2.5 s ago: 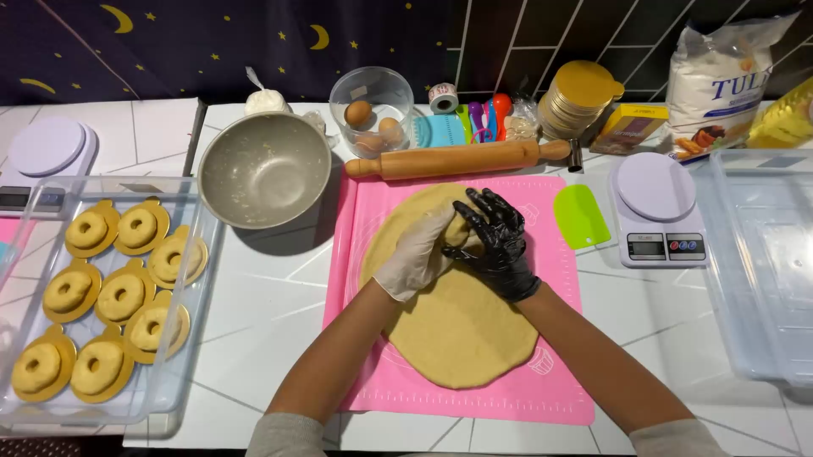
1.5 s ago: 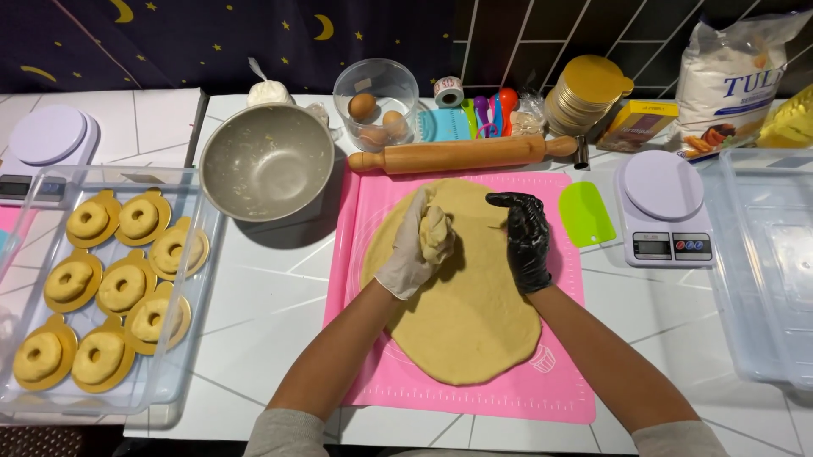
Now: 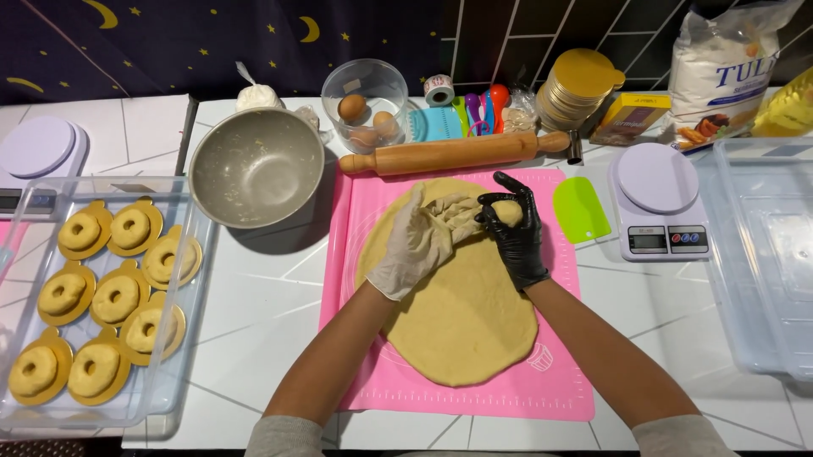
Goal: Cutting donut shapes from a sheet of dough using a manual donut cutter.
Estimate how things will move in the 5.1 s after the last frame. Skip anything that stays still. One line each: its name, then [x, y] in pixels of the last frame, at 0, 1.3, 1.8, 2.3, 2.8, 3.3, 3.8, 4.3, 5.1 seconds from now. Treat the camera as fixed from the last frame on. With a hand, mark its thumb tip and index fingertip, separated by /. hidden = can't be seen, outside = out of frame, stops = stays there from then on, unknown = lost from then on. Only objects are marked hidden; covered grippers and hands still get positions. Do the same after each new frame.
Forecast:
small dough ball: [506, 212] [517, 210] [516, 214] [522, 204] [528, 207] [515, 209] [511, 198] [525, 197] [509, 200]
right hand: [483, 204]/[500, 175] [515, 186]/[501, 191] [510, 189]/[496, 173] [531, 178]/[501, 171] [541, 179]/[509, 189] [512, 192]/[497, 172] [494, 202]/[496, 173] [507, 194]/[497, 205] [489, 201]/[486, 206]

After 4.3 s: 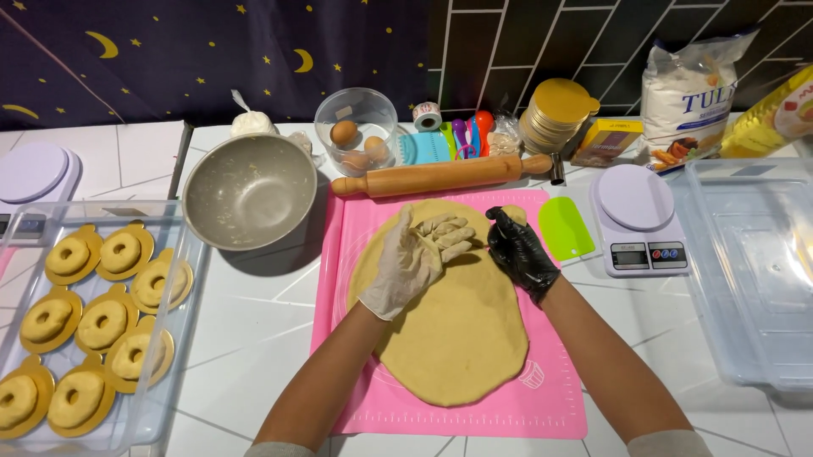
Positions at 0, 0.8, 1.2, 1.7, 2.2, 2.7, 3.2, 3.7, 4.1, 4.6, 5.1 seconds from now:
lump of dough: [428, 255] [429, 253] [429, 253] [428, 252] [437, 258] [430, 252] [418, 248] [415, 249] [416, 252] [417, 247] [408, 252]
small dough ball: [513, 216] [498, 218] [495, 213] [499, 218] [450, 246] [446, 238] hidden hidden hidden hidden hidden
left hand: [406, 210]/[454, 216] [405, 209]/[453, 215] [405, 206]/[455, 213] [406, 208]/[452, 215] [422, 213]/[454, 229] [424, 204]/[454, 228] [394, 206]/[460, 216] [392, 202]/[420, 230] [387, 199]/[407, 236] [381, 209]/[450, 218] [393, 196]/[429, 215]
right hand: [496, 213]/[487, 224] [479, 219]/[476, 224] [483, 218]/[479, 217] [477, 221]/[476, 221] [435, 257]/[447, 216] [445, 258]/[450, 222] [422, 276]/[423, 239] [416, 305]/[410, 263] [449, 262]/[447, 243] [431, 291]/[412, 269] [408, 301]/[402, 255]

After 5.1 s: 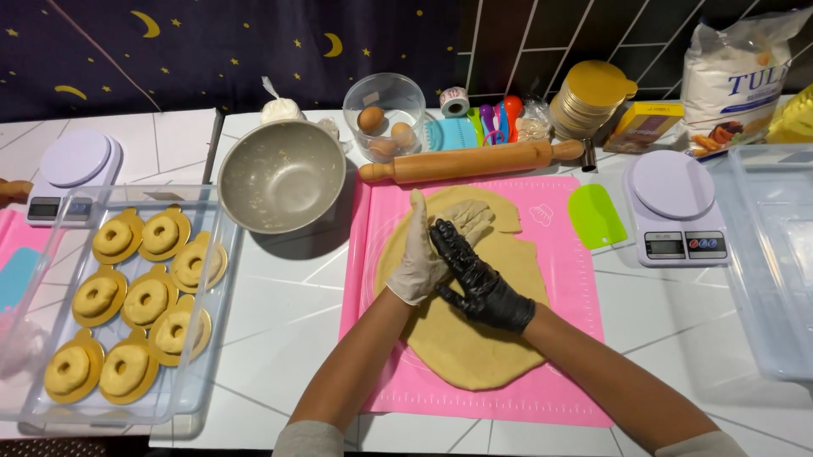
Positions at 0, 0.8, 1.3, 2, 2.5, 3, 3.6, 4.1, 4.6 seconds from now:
left hand: [421, 180]/[455, 201] [412, 198]/[471, 202] [415, 200]/[476, 204] [418, 160]/[480, 211] [404, 194]/[460, 202] [403, 196]/[466, 194] [412, 192]/[441, 216] [411, 190]/[457, 200] [412, 183]/[448, 206]
right hand: [434, 286]/[429, 240] [434, 290]/[432, 241] [432, 283]/[431, 236] [448, 291]/[433, 259] [437, 298]/[437, 243] [429, 281]/[425, 240] [428, 288]/[425, 241] [436, 272]/[433, 233] [438, 275]/[432, 241]

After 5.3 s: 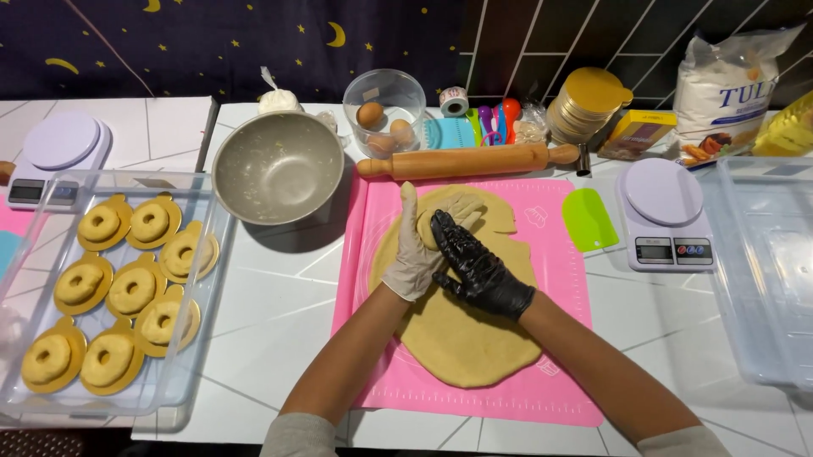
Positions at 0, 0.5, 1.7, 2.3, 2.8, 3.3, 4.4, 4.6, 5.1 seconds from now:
right hand: [433, 279]/[431, 232] [432, 273]/[428, 234] [426, 289]/[425, 254] [444, 275]/[434, 249] [439, 271]/[430, 242] [428, 279]/[423, 246] [440, 279]/[432, 251] [435, 292]/[426, 260] [434, 290]/[424, 264]

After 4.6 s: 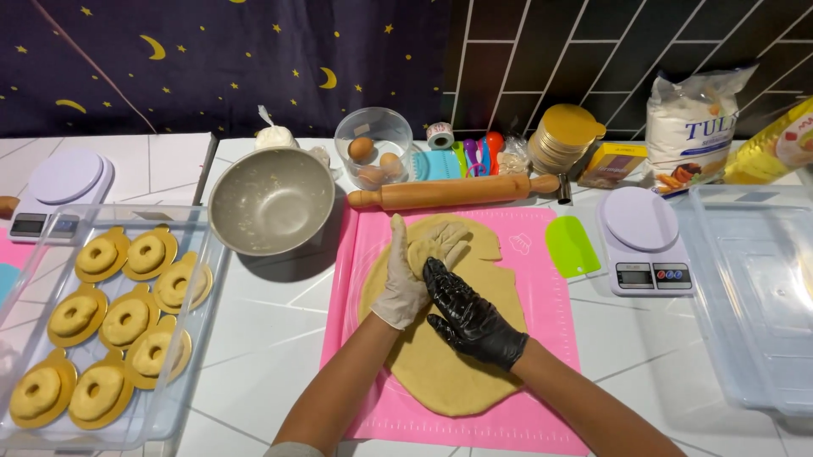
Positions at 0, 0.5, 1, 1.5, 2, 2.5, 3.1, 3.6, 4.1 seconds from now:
lump of dough: [422, 259] [423, 262] [424, 258] [446, 252] [480, 227] [450, 249] [454, 263] [452, 252] [455, 266]
left hand: [391, 213]/[446, 217] [393, 226]/[448, 223] [404, 226]/[452, 222] [401, 210]/[447, 209] [435, 207]/[445, 191] [458, 230]/[458, 234] [449, 245]/[449, 254] [446, 248]/[444, 245] [455, 254]/[447, 252]
right hand: [425, 317]/[416, 285] [424, 315]/[414, 289] [436, 297]/[424, 279] [452, 262]/[459, 242] [489, 234]/[485, 212] [464, 249]/[468, 234] [468, 241]/[468, 239] [470, 241]/[471, 233] [463, 251]/[465, 248]

